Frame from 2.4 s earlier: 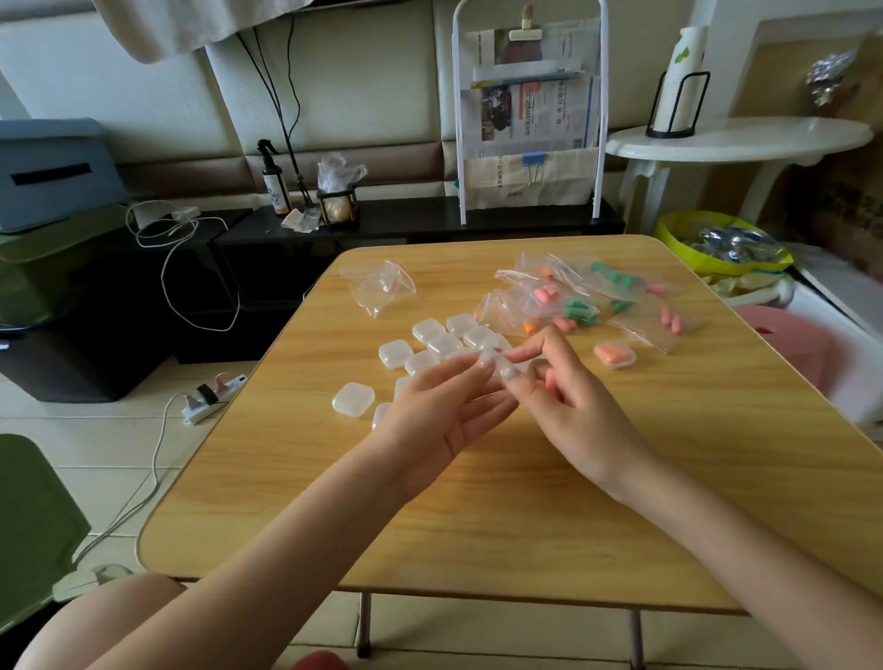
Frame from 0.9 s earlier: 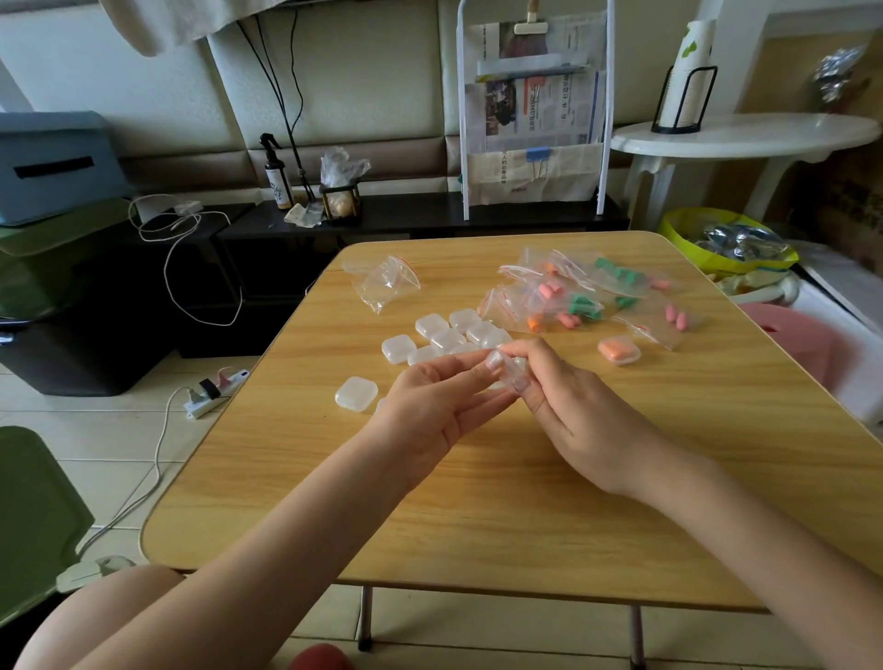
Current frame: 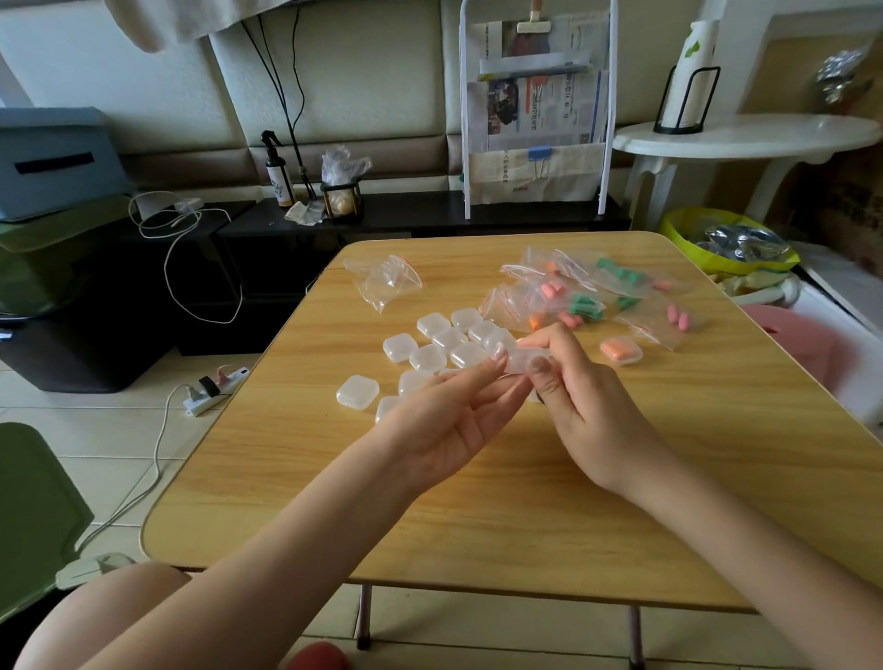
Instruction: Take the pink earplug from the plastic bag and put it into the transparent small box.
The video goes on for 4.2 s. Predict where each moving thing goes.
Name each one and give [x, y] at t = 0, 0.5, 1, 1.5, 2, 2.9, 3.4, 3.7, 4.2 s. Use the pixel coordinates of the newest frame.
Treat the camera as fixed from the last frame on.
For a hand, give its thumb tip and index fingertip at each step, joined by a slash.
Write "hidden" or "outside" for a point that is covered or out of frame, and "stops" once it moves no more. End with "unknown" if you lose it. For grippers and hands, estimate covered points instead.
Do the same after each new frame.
small transparent box: [524, 361] [533, 382] [543, 406] [499, 372] [505, 375] [506, 364] [503, 363] [502, 364] [514, 377]
pair of pink earplugs: hidden hidden hidden hidden hidden [548, 365] [522, 372] [510, 381] [521, 401]
left hand: [506, 356]/[533, 366] [526, 395]/[543, 390] [544, 435]/[532, 385] [512, 401]/[500, 355] [527, 402]/[517, 346] [509, 384]/[506, 351] [509, 382]/[505, 358] [512, 381]/[505, 353] [514, 391]/[490, 378]
right hand: [528, 357]/[520, 358] [546, 334]/[527, 362] [536, 344]/[521, 374] [537, 349]/[553, 345] [529, 358]/[522, 371] [530, 347]/[542, 350] [527, 357]/[525, 356] [516, 386]/[512, 378] [512, 375]/[516, 305]

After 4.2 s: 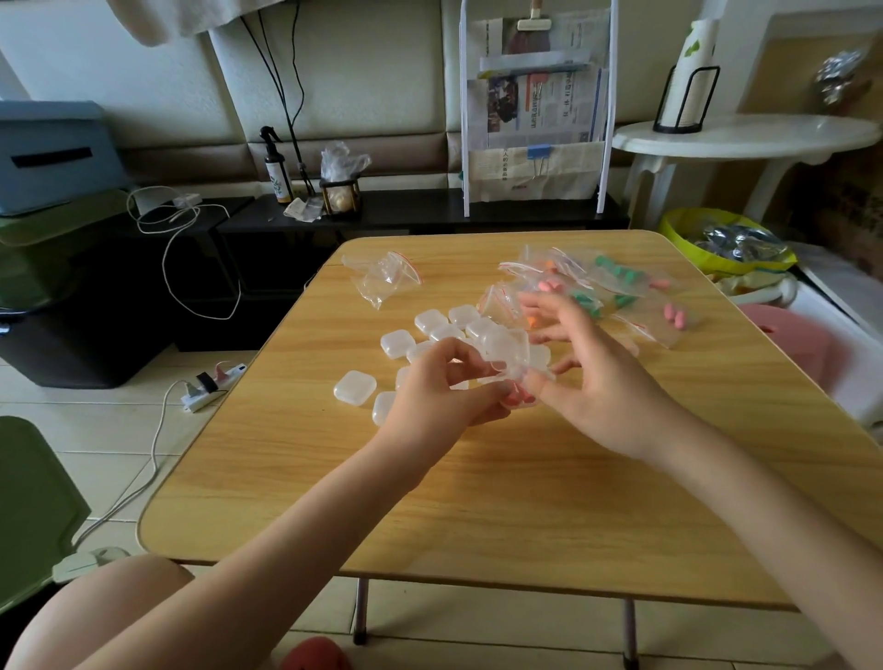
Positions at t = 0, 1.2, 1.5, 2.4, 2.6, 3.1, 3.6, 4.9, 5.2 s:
small transparent box: [510, 373] [526, 374] [524, 375] [637, 381] [647, 385] stops
pair of pink earplugs: [517, 397] [521, 376] [520, 377] [632, 381] [638, 385] stops
clear zip bag: [655, 321] [655, 321] [655, 321] [655, 321] [660, 321] [669, 321] [598, 300] [509, 370] [506, 367]
pair of pink earplugs: [673, 316] [673, 316] [673, 316] [673, 316] [675, 316] [678, 314] [577, 329] [511, 402] hidden
left hand: [510, 386]/[487, 373] [501, 366]/[490, 359] [503, 359]/[504, 363] [492, 383]/[492, 376] [476, 378]/[481, 370] [473, 391]/[474, 370] [501, 404]/[499, 393] [509, 346]/[496, 359] [497, 354]/[496, 365]
right hand: [508, 371]/[513, 301] [502, 394]/[498, 358] [510, 381]/[501, 360] [607, 406]/[603, 382] [629, 336]/[612, 321] [656, 344]/[655, 334] [635, 306]/[621, 273] [517, 357]/[504, 351] [501, 367]/[507, 352]

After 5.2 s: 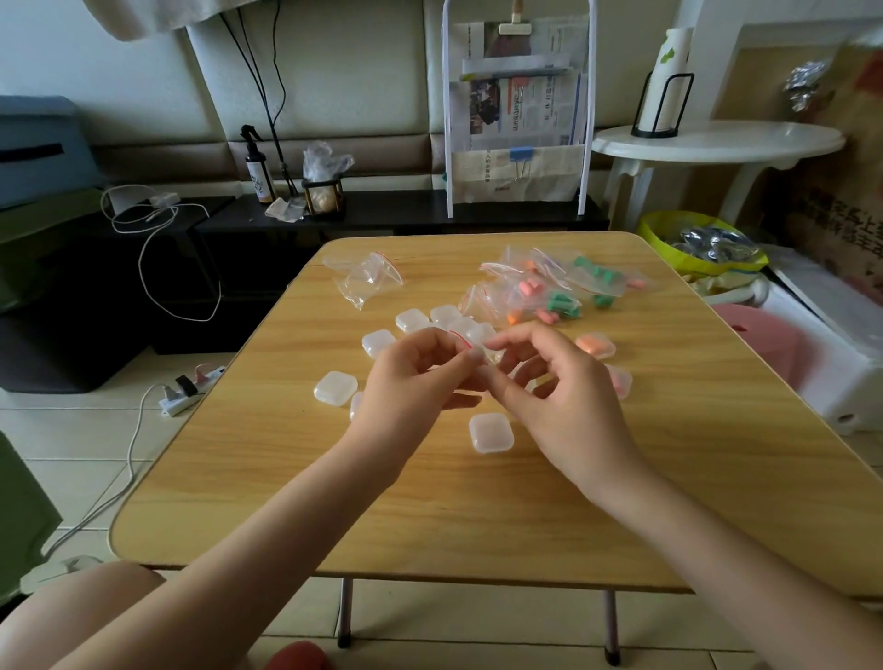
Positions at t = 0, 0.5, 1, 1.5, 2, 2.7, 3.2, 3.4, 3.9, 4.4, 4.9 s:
clear zip bag: [480, 363] [488, 364] [484, 367] [490, 371] [495, 375] [505, 365] [514, 333] [514, 337] [505, 340] [501, 347] [495, 343]
pair of pink earplugs: hidden hidden hidden hidden hidden hidden [472, 335] [484, 340] [483, 351] [497, 351] [499, 353]
left hand: [475, 352]/[474, 363] [475, 356]/[475, 365] [471, 360]/[474, 370] [486, 346]/[486, 391] [481, 362]/[468, 398] [509, 372]/[485, 403] [446, 329]/[445, 324] [466, 338]/[473, 339] [458, 347]/[441, 345] [470, 360]/[451, 349] [458, 347]/[453, 337]
right hand: [479, 365]/[485, 350] [499, 361]/[494, 369] [486, 361]/[501, 387] [488, 355]/[483, 396] [502, 364]/[523, 397] [490, 371]/[471, 397] [523, 346]/[484, 289] [516, 344]/[485, 301] [488, 358]/[478, 331] [482, 366]/[472, 348] [485, 361]/[478, 336]

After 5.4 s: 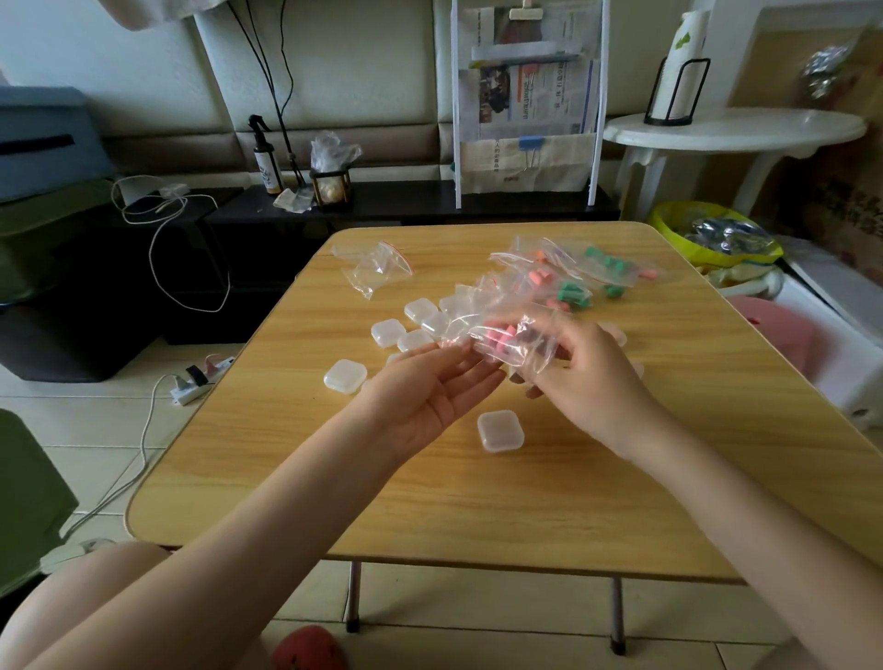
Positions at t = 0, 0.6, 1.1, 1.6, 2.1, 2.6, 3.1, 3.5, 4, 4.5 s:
clear zip bag: [497, 332] [487, 329] [492, 338] [461, 306] [377, 267] [390, 278] stops
pair of pink earplugs: [505, 336] [502, 330] [513, 336] [560, 310] [535, 338] [542, 384] [545, 375] stops
small transparent box: [501, 431] [501, 431] [501, 431] [501, 431] [501, 431] [501, 431] [490, 363] [491, 353] [497, 360] [498, 348]
left hand: [478, 347]/[488, 348] [465, 340]/[472, 339] [483, 346]/[476, 342] [422, 310]/[429, 275] [388, 280]/[378, 280] [437, 330]/[462, 319] [474, 335]/[496, 367] [476, 323]/[512, 353] [487, 333]/[516, 357] [481, 322]/[498, 343]
right hand: [500, 349]/[485, 308] [519, 345]/[498, 308] [509, 336]/[497, 327] [552, 310]/[543, 315] [527, 335]/[507, 341] [484, 384]/[485, 379] [478, 389]/[472, 339] [480, 376]/[477, 322] [485, 380]/[501, 347] [495, 360]/[497, 343]

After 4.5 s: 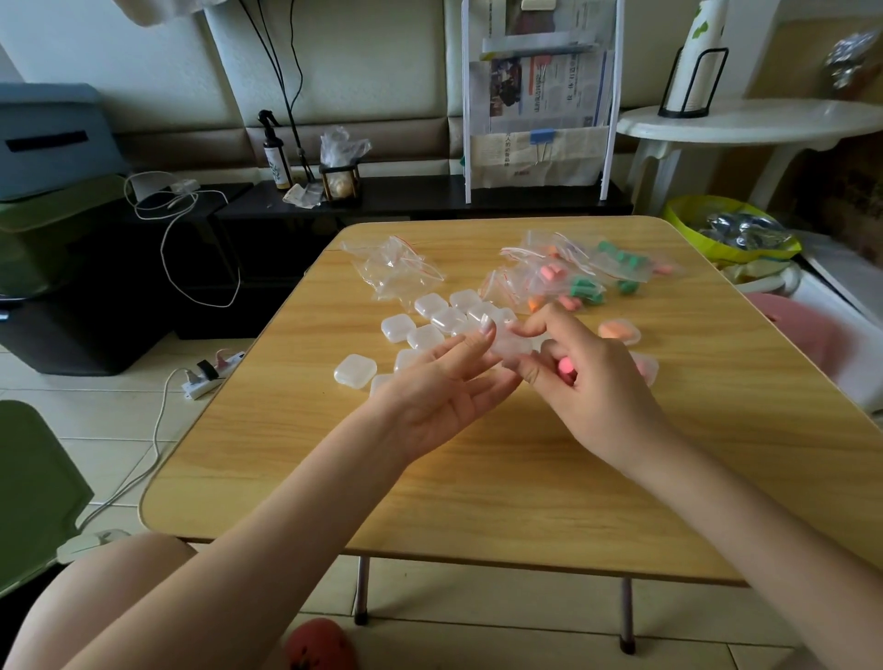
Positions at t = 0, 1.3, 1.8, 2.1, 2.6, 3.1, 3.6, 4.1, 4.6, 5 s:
pair of pink earplugs: [566, 367] hidden [541, 353] [534, 355] [523, 358] [526, 349] [526, 357] [521, 368] [520, 371] [520, 375]
small transparent box: [512, 344] [518, 355] [521, 363] [522, 367] [525, 375] [514, 368] stops
left hand: [495, 317]/[511, 339] [520, 352]/[511, 346] [516, 359]/[520, 345] [525, 353]/[531, 345] [531, 365]/[539, 353] [515, 359]/[521, 344] [511, 354]/[517, 353] [510, 355]/[522, 357] [514, 354]/[512, 351] [513, 361]/[510, 350]
right hand: [509, 356]/[511, 339] [551, 330]/[564, 331] [532, 336]/[526, 336] [522, 345]/[522, 345] [524, 342]/[525, 345] [541, 325]/[522, 327] [531, 334]/[530, 347] [529, 353]/[534, 357] [532, 345]/[522, 333] [520, 359]/[517, 357]

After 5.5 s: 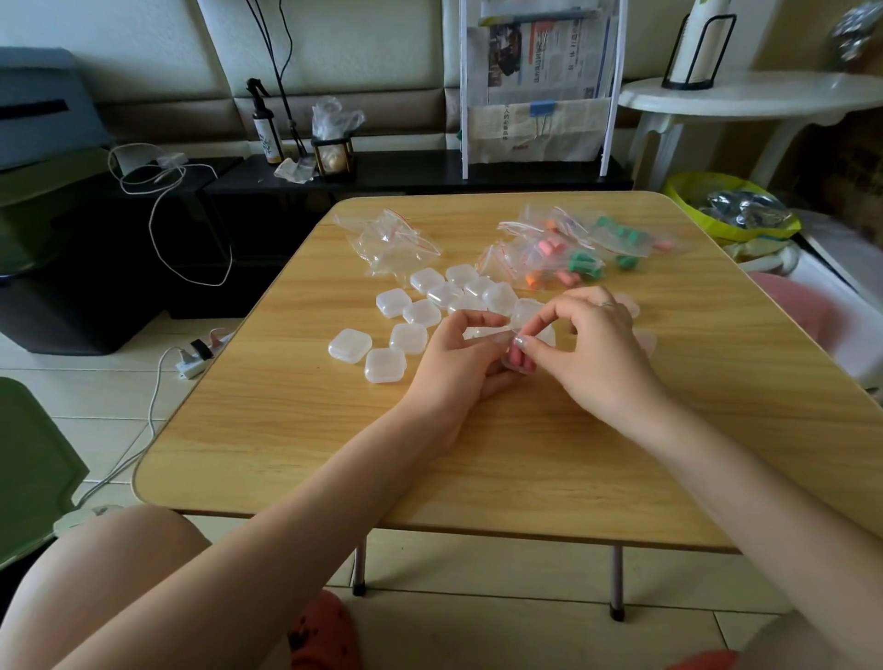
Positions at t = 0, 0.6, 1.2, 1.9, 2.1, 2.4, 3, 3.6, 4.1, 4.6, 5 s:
pair of pink earplugs: [520, 356] [491, 387] [527, 371] [526, 332] [526, 321] [635, 294] [638, 322] hidden hidden hidden hidden
small transparent box: [509, 347] [494, 368] [526, 353] [510, 340] [526, 320] [637, 292] [640, 320] hidden hidden hidden hidden
clear zip bag with pink earplugs: [544, 247] [544, 247] [544, 247] [544, 247] [544, 247] [544, 247] [544, 247] [544, 240] [520, 221] [497, 270] [483, 294]
left hand: [515, 334]/[508, 323] [487, 330]/[491, 313] [542, 397]/[531, 296] [513, 320]/[495, 330] [492, 311]/[504, 311] [489, 334]/[504, 315] [468, 349]/[489, 316] [513, 355]/[495, 318] [506, 294]/[486, 273] [476, 275]/[476, 286] [460, 277]/[466, 278]
right hand: [514, 340]/[525, 338] [510, 334]/[490, 319] [535, 314]/[539, 330] [497, 339]/[497, 318] [522, 323]/[529, 306] [645, 304]/[636, 294] [655, 322]/[628, 312] [550, 257]/[551, 261] [560, 202]/[546, 203] [536, 299]/[532, 268] [527, 292]/[531, 271]

